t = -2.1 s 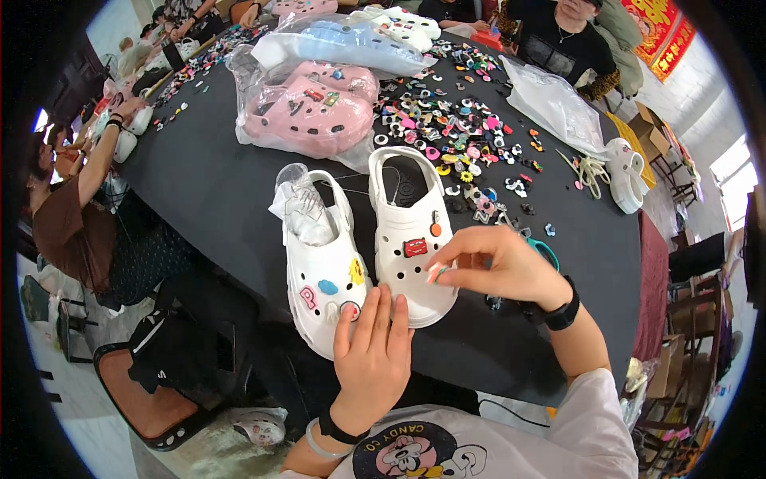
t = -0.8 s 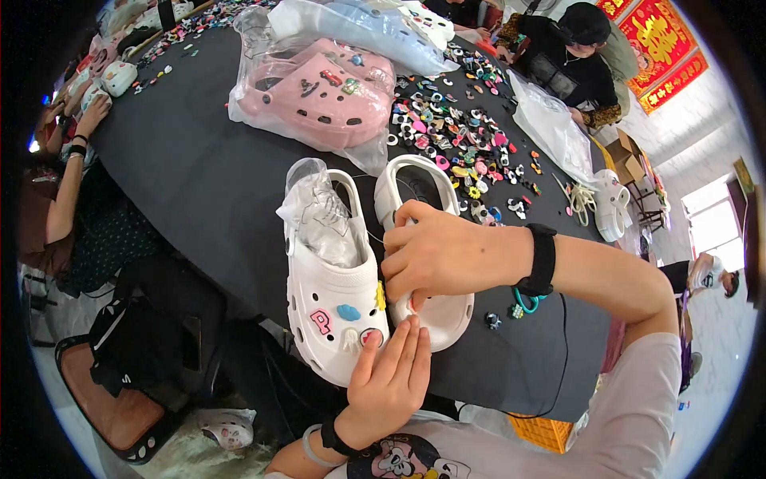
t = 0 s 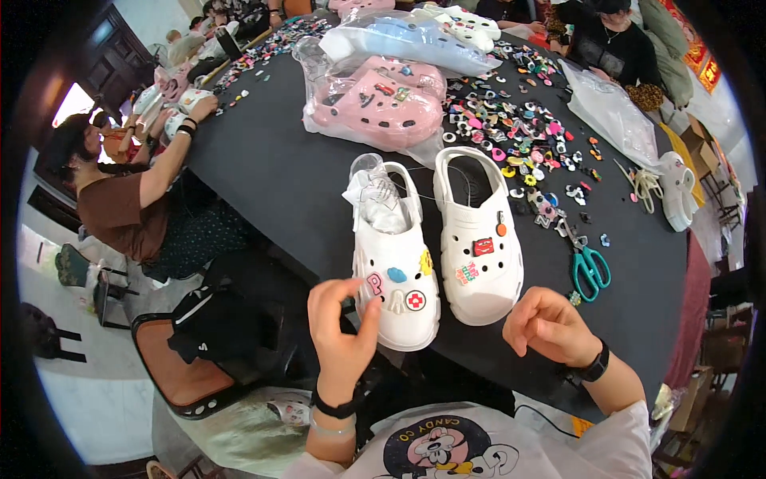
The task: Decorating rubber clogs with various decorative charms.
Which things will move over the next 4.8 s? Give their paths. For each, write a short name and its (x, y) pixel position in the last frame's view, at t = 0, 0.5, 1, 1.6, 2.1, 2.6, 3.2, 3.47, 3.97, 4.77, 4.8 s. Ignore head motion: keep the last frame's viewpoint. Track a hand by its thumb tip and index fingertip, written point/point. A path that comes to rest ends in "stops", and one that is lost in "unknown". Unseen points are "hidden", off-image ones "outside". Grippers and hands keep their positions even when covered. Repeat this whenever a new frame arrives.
pink letter P charm: (375, 284) (375, 279) (373, 271) (370, 261) (374, 261) (371, 261) (378, 257) stops
left hand: (370, 301)/(356, 289) (392, 283)/(360, 269) (368, 283)/(367, 280) (367, 262)/(357, 260) (375, 274)/(370, 264) (362, 276)/(364, 259) (386, 288)/(374, 260) (390, 292)/(382, 262) (390, 285)/(387, 256) (376, 269)/(377, 257) (375, 271)/(375, 258)
right hand: (541, 332)/(518, 322) (487, 357)/(468, 357) stops

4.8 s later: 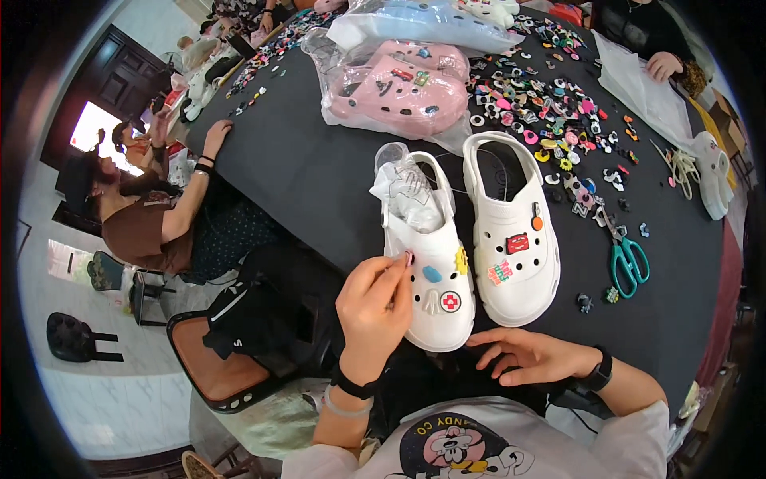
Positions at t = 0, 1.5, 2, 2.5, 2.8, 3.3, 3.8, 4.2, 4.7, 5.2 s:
blue oval charm: (432, 274) (432, 274) (432, 274) (432, 274) (432, 274) (432, 274) (422, 269) (403, 274) (559, 302) hidden
left hand: (403, 271)/(402, 258) (431, 295)/(415, 262) (412, 288)/(408, 267) (412, 291)/(408, 261) (407, 289)/(398, 257) (415, 290)/(396, 281) (429, 278)/(407, 284) (396, 275)/(395, 275) (545, 324)/(547, 298) (450, 312)/(421, 307)

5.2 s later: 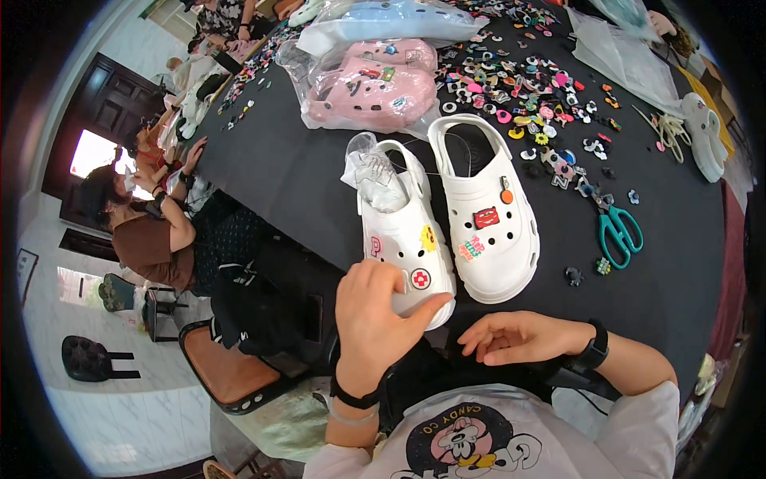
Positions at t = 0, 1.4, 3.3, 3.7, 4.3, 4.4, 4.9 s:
cream white charm: (404, 279) (404, 279) (403, 247) stops
left hand: (432, 292)/(400, 287) (414, 284)/(385, 284) (419, 283)/(408, 255) (414, 276)/(413, 250) (401, 262)/(387, 241) (399, 255)/(368, 219) (402, 261)/(391, 202)
right hand: (486, 362)/(459, 343) (485, 360)/(460, 341) (474, 382)/(457, 298) unknown

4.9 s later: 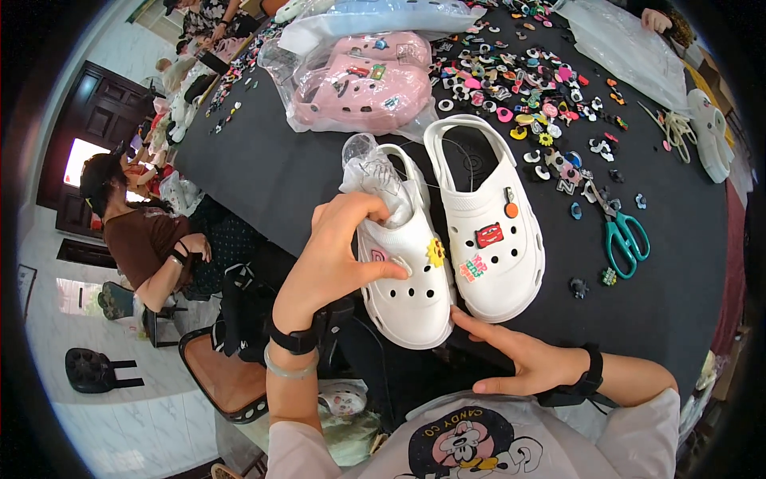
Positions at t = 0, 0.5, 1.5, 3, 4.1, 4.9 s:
white clog with paper stuffing: (405, 244) (400, 248) (398, 245) (391, 241) (367, 244) (368, 255)
yellow flower charm: (436, 253) (436, 253) (436, 253) hidden (379, 280) (324, 295)
left hand: (398, 277)/(385, 216) (393, 278)/(369, 226) (393, 271)/(375, 221) (423, 252)/(415, 239) (390, 281)/(359, 276) (383, 282)/(363, 283)

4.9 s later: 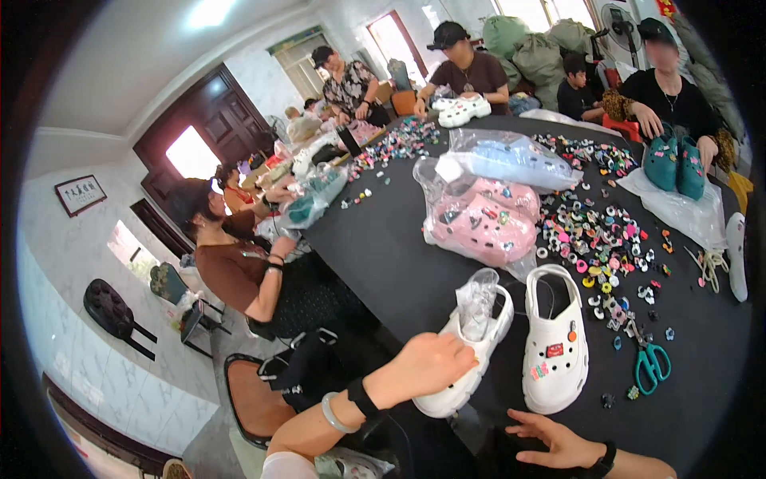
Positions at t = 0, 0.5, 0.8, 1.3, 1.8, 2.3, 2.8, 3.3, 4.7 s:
white clog with paper stuffing: (469, 345) (458, 343) (458, 343) (458, 343) (458, 343) (458, 343) (458, 343) (458, 343) (428, 316)
white clog with red car charm: (555, 341) (555, 341) (555, 341) (555, 341) (555, 341) (555, 341) (555, 341) (555, 341) (470, 344)
pink and green lettering charm: (539, 371) (539, 371) (539, 371) (539, 371) (539, 371) (539, 371) (539, 371) (539, 371) (441, 352)
pink letter P charm: (439, 342) (439, 342) (439, 342) (439, 342) (439, 342) (439, 342) (439, 342) (439, 342) (422, 298)
yellow flower charm: (428, 364) (400, 362) (440, 379) (446, 381) (447, 381) (449, 380) (452, 383) (443, 379) (421, 335)
left hand: (470, 367)/(456, 364) (401, 368)/(397, 361) (440, 391)/(434, 376) (444, 388)/(439, 378) (445, 391)/(443, 382) (444, 387)/(444, 383) (459, 405)/(448, 387) (439, 401)/(417, 364) (417, 358)/(394, 324)

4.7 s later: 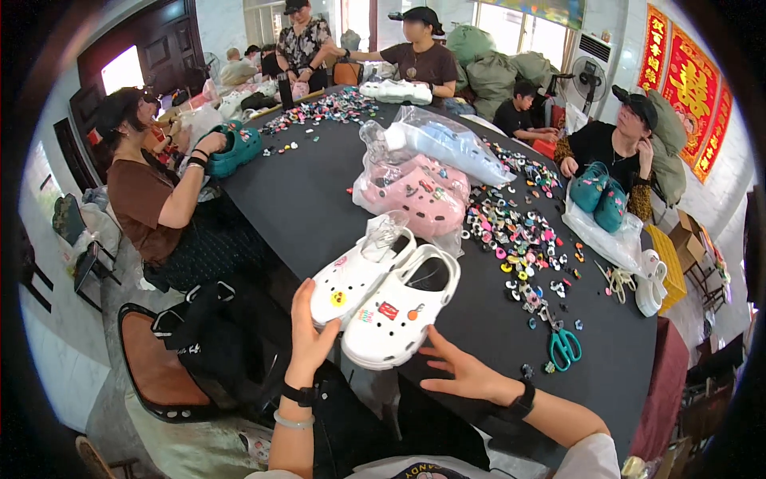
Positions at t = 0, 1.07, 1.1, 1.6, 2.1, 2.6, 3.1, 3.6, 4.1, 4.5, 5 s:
white clog with paper stuffing: (357, 275) (269, 189) (269, 187) (273, 161) (283, 164) stops
white clog with red car charm: (399, 309) (301, 207) (300, 204) (299, 178) stops
yellow flower charm: (339, 298) (255, 197) (254, 193) (255, 172) hidden hidden hidden hidden hidden hidden hidden
plastic bag of pink clogs: (413, 196) (413, 196) (413, 196) (413, 196) (407, 197) (465, 256) (446, 290) (446, 281) (439, 289) (441, 319) (448, 311)
left hand: (333, 323)/(312, 283) (297, 247)/(284, 217) (294, 242)/(282, 213) (287, 209)/(276, 188) (365, 166)/(359, 175) (443, 244)/(441, 239) (424, 358)/(450, 342) (426, 311)/(402, 279) (407, 291)/(418, 278) (419, 323)/(412, 300) (423, 306)/(422, 296)
right hand: (423, 385)/(431, 326) (363, 339)/(355, 323) (375, 356)/(362, 338) (481, 374)/(454, 369) (462, 383)/(439, 369) (462, 387)/(440, 368) (454, 434)/(428, 403) (459, 416)/(434, 396) (459, 388)/(437, 376) (480, 354)/(458, 355) (468, 374)/(451, 362)

